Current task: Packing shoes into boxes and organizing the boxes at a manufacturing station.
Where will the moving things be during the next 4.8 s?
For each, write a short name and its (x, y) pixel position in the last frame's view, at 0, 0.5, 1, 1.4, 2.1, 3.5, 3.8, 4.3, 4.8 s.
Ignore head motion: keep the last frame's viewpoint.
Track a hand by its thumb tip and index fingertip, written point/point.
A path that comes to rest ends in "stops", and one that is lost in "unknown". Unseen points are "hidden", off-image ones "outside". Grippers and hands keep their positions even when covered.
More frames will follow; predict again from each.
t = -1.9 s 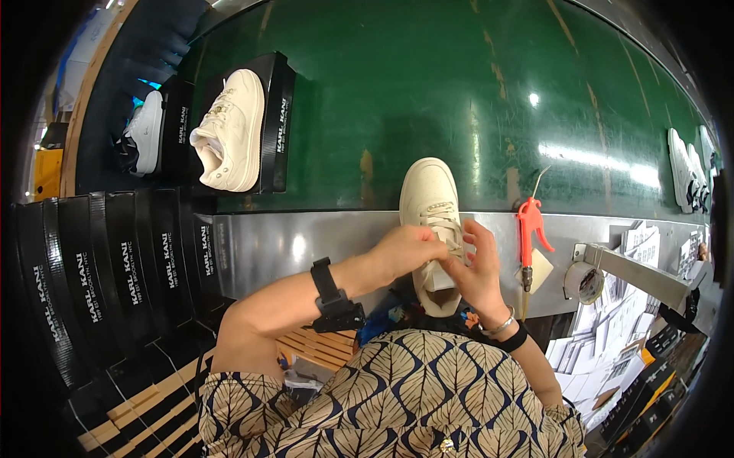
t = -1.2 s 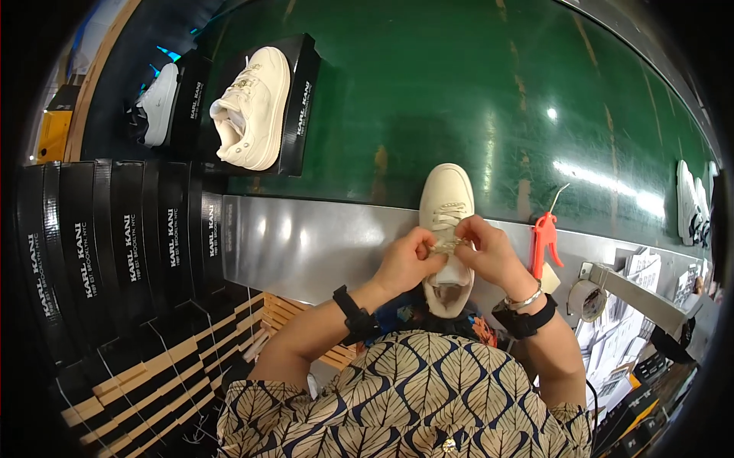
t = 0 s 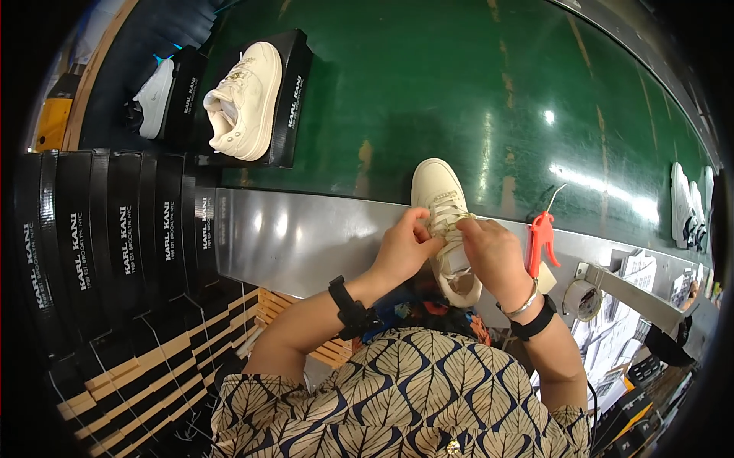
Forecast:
cream lace-up sneaker: (446, 231) (446, 232) (449, 232) (448, 234) (441, 237) (431, 247) stops
left hand: (441, 243)/(430, 220) (444, 252)/(434, 228) (446, 250)/(442, 242) (438, 252)/(433, 250) (435, 266)/(434, 257) (431, 296)/(434, 287) (428, 298)/(433, 287) (433, 298)/(437, 283) (429, 262)/(425, 257)
right hand: (467, 242)/(463, 231) (468, 241)/(466, 227) (478, 255)/(484, 239) (469, 251)/(486, 223) (464, 227)/(461, 217) (451, 237)/(453, 221) (448, 245)/(442, 236) (446, 243)/(442, 235) (462, 257)/(458, 245)

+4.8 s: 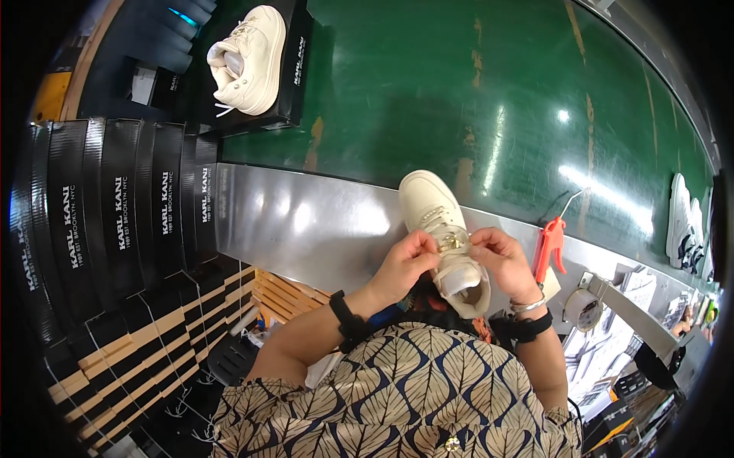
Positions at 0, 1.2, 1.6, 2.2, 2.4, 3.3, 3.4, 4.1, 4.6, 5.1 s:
cream lace-up sneaker: (444, 242) (470, 234) (470, 234) (469, 236) (470, 234) (475, 237) stops
left hand: (439, 256)/(435, 250) (452, 255)/(453, 254) (443, 253)/(443, 249) (466, 259)/(472, 241) (468, 264)/(467, 240) (466, 244)/(470, 239) (460, 242)/(463, 236) (475, 219)/(474, 220) (481, 210)/(472, 205) (477, 207)/(468, 190)
right hand: (472, 253)/(469, 240) (500, 262)/(501, 253) (503, 265)/(504, 259) (495, 250)/(500, 241) (494, 244)/(493, 234) (494, 252)/(497, 239) (500, 249)/(504, 238) (455, 307)/(463, 284) (444, 297)/(463, 283) (452, 295)/(466, 292)

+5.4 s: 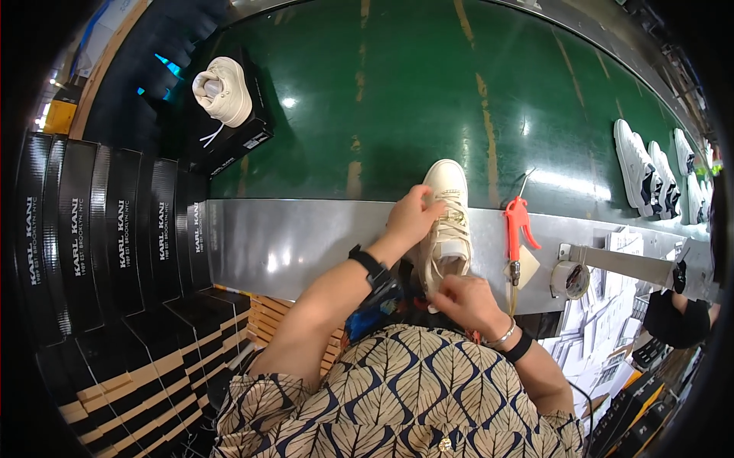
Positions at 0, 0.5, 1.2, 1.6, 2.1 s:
left hand: (443, 209)/(427, 196) (443, 272)/(419, 232) (437, 239)/(439, 224) (442, 247)/(441, 239) (442, 228)/(441, 222)
right hand: (435, 296)/(449, 295) (454, 284)/(453, 278) (446, 279)/(451, 262) (443, 275)/(450, 271) (441, 278)/(437, 269)

